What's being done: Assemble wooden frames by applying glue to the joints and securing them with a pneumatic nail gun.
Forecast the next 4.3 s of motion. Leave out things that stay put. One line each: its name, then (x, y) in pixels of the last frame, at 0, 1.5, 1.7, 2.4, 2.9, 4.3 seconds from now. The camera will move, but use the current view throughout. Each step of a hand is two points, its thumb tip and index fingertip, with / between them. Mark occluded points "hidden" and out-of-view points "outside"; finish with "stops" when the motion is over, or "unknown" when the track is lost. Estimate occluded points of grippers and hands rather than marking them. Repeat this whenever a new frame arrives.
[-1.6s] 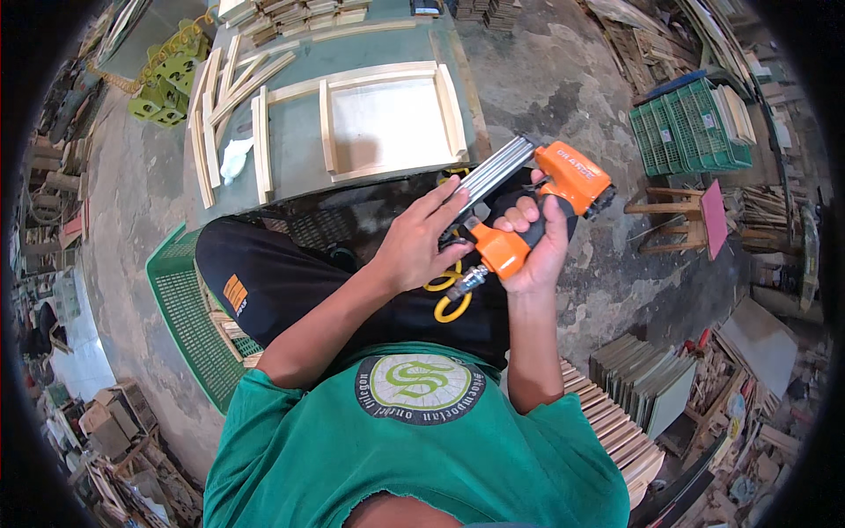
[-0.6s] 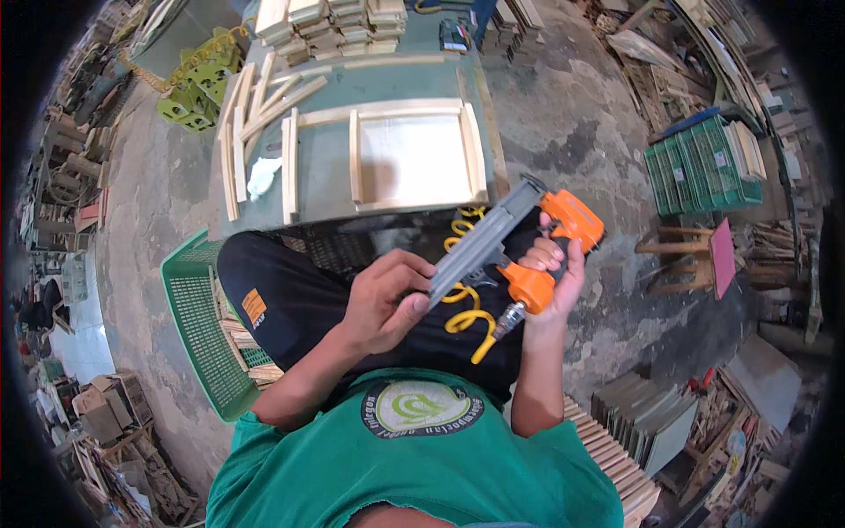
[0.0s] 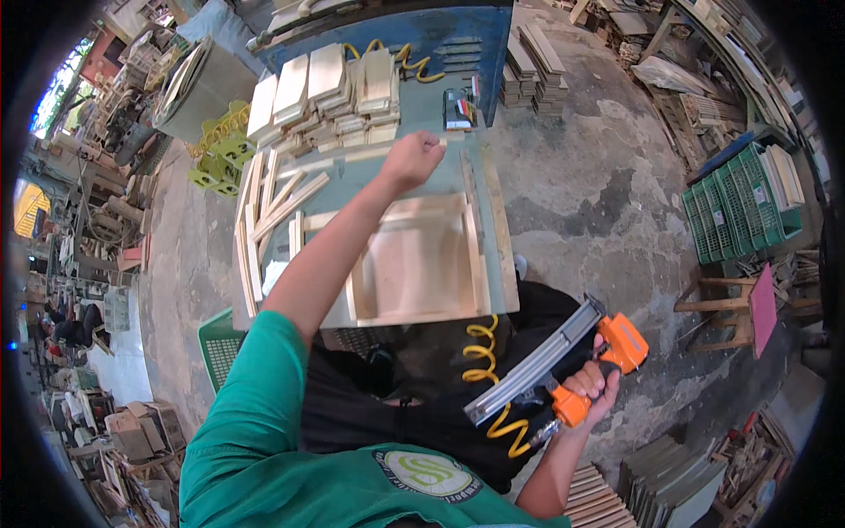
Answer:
orange pneumatic nail gun: (581, 366) (582, 362) (577, 360) (574, 352) stops
strip of silver nails: hidden (452, 85) (460, 98) (538, 362) hidden (542, 363)
left hand: (444, 151)/(437, 152) (454, 91)/(453, 84) (465, 101)/(468, 98) (508, 375)/(490, 382) (566, 360)/(537, 366) (517, 378)/(511, 364)
right hand: (619, 371)/(599, 337) (612, 374)/(591, 340) (608, 372)/(590, 338) (566, 359)/(581, 333) (561, 357)/(562, 350) (561, 361)/(577, 331)

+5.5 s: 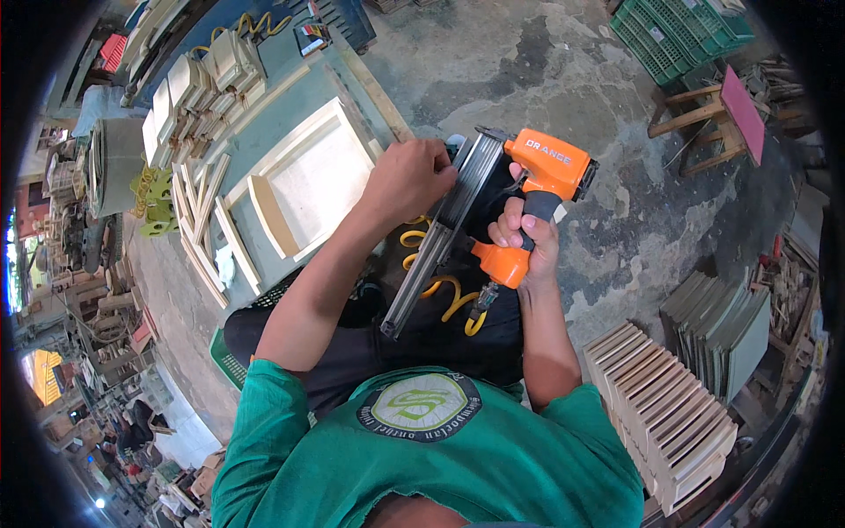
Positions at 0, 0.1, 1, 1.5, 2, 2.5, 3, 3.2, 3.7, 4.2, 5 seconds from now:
orange pneumatic nail gun: (515, 195) (515, 197) (511, 195) (512, 195) (511, 195) (521, 193) (479, 200) (479, 194) (327, 49) (307, 79) (296, 93)
left hand: (452, 173)/(442, 171) (453, 174)/(442, 172) (471, 182)/(448, 184) (476, 168)/(456, 177) (479, 162)/(459, 164) (340, 261)/(373, 245) (271, 232)/(304, 194) (279, 221)/(314, 193) (259, 231)/(271, 228) (297, 214)/(308, 220) (297, 208)/(306, 210)
right hand: (529, 218)/(518, 169) (528, 218)/(517, 169) (525, 218)/(511, 167) (527, 216)/(512, 168) (525, 217)/(510, 169) (551, 204)/(518, 163) (524, 208)/(493, 154) (519, 214)/(488, 148) (344, 82)/(350, 53) (324, 95)/(295, 76) (342, 237)/(331, 231)

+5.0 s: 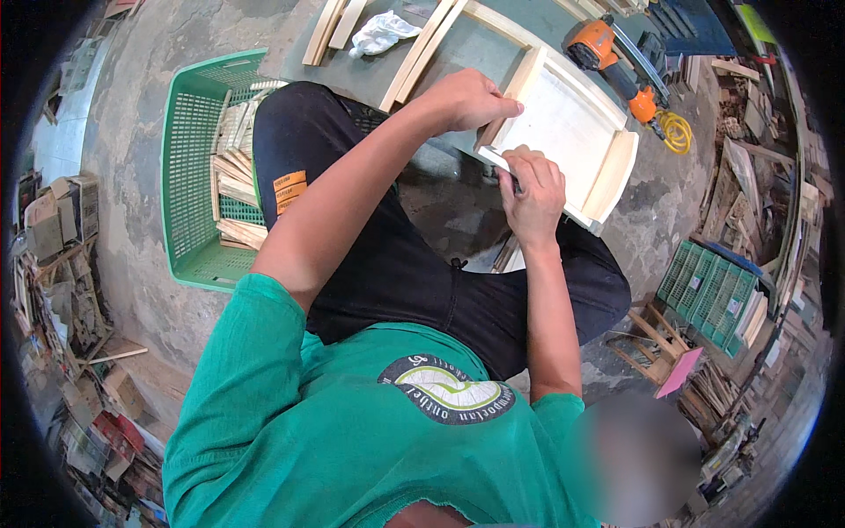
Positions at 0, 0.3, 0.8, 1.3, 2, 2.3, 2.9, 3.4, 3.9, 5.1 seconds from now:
left hand: (518, 111)/(496, 106) (519, 111)/(497, 108) (492, 137)/(492, 84) (467, 164)/(470, 150) (460, 154)/(464, 148) (460, 152)/(464, 148) (464, 157)/(469, 151) (465, 159)/(469, 152) (465, 156)/(469, 150) (462, 152)/(468, 145)
right hand: (503, 171)/(508, 160) (504, 172)/(510, 159) (540, 141)/(554, 123) (518, 115)/(511, 117) (489, 131)/(490, 125) (589, 72)/(607, 62) (492, 147)/(492, 138) (494, 145)/(493, 137) stops

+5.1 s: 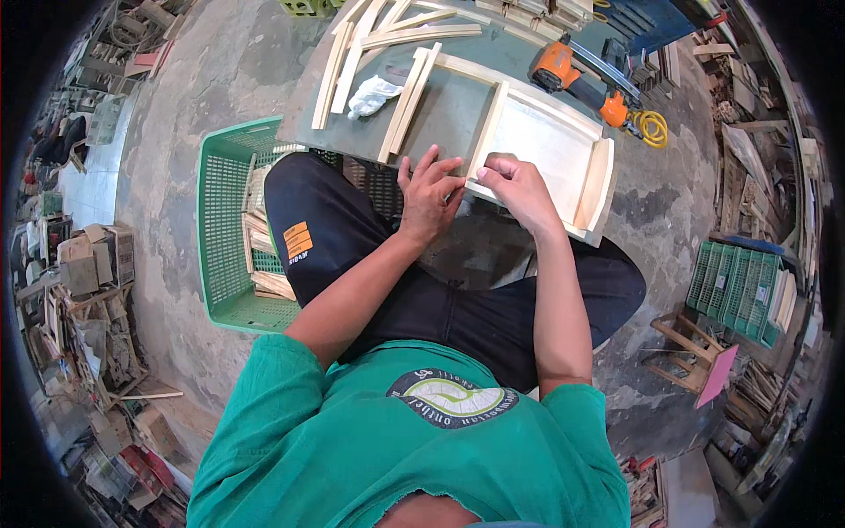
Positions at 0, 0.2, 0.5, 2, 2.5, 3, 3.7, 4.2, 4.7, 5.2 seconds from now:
orange pneumatic nail gun: (584, 82) (584, 82) (584, 82) (584, 82) (583, 78) (630, 98) (491, 254) stops
left hand: (458, 192)/(462, 185) (458, 192)/(461, 185) (459, 193)/(462, 186) (455, 189)/(490, 143) (456, 186)/(490, 141) (460, 187)/(492, 143) (461, 176)/(492, 131) stops
right hand: (479, 174)/(481, 174) (480, 174)/(482, 174) (481, 173)/(481, 173) (480, 174)/(481, 173) (580, 104)/(588, 67) (628, 124)/(628, 80) (492, 270)/(484, 238) (492, 261)/(483, 233) (492, 263)/(483, 233) (491, 269)/(485, 239)

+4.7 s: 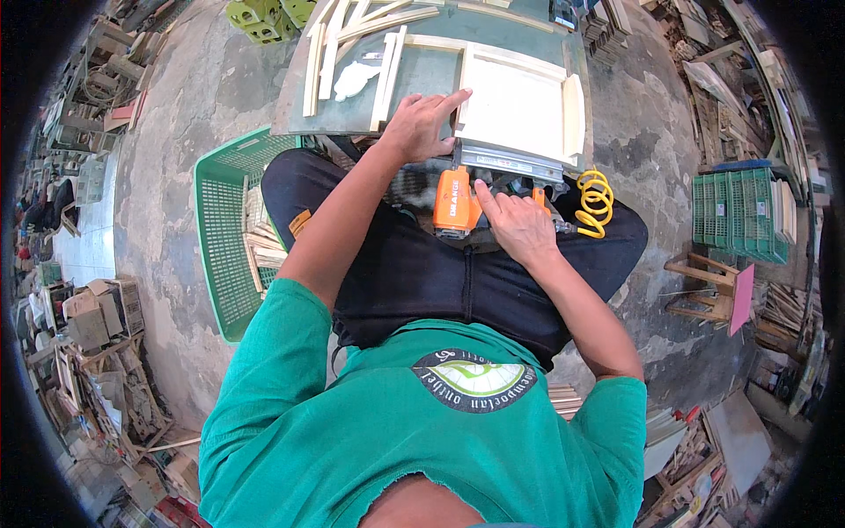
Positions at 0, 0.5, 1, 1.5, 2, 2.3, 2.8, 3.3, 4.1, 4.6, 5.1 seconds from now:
orange pneumatic nail gun: (492, 194) (493, 199) (493, 194) (491, 194) (506, 211) (569, 225) (694, 229) (674, 191) (538, 32) stops
left hand: (449, 140)/(468, 90) (448, 140)/(466, 90) (451, 139)/(468, 90) (450, 139)/(467, 90) (448, 140)/(466, 90) (474, 144)/(493, 101) (521, 158)/(528, 147) (524, 160)/(535, 144) (330, 164)/(323, 160) (318, 142)/(302, 131) (368, 38)/(368, 38)
right hand: (496, 211)/(481, 183) (497, 217)/(485, 190) (495, 211)/(483, 185) (494, 210)/(481, 184) (509, 231)/(497, 200) (559, 252)/(576, 208) (658, 227)/(672, 227) (648, 205)/(659, 198) (532, 55)/(532, 24) (474, 63)/(476, 61) (507, 203)/(508, 195)

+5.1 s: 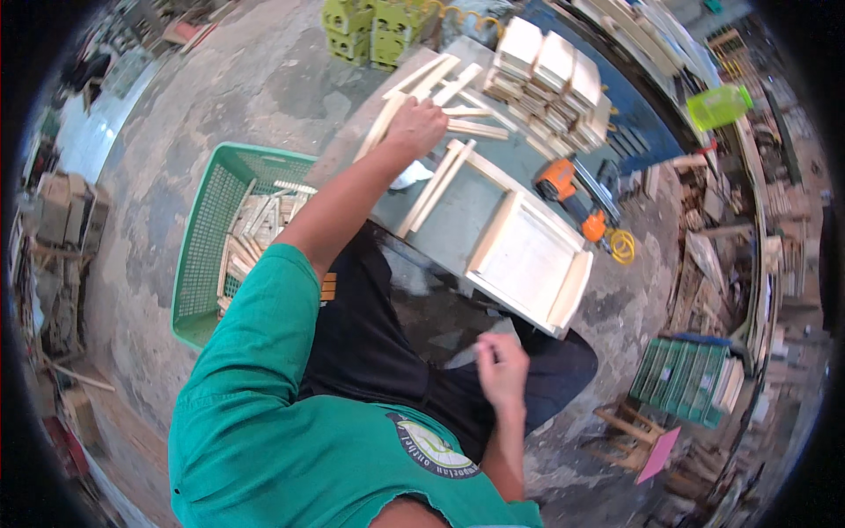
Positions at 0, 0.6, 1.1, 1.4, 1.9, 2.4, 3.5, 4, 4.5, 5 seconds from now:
wooden tray frame with white panel: (531, 261) (525, 255) (584, 226) (534, 236) (519, 244) (531, 248) (540, 260) stops
narrow wooden slat: (469, 127) (442, 198) (507, 281) stops
small white glue bag: (412, 174) (412, 174) (412, 174) (412, 174) (412, 174) (412, 174) (532, 293) (548, 265) (550, 260) (545, 265)
left hand: (437, 127)/(437, 127) (388, 222)/(383, 206) (465, 267)/(476, 256) (443, 267)/(442, 234) (466, 254)/(457, 243) (452, 244)/(449, 223) (341, 225)/(341, 214) stops
right hand: (483, 346)/(488, 339) (577, 282)/(582, 279) (615, 290)/(625, 289) (577, 288)/(591, 285) (545, 299)/(551, 301) (543, 308)/(547, 308) (536, 274)/(547, 251) (527, 250)/(532, 246) (525, 248)/(529, 244) (521, 255)/(526, 251)

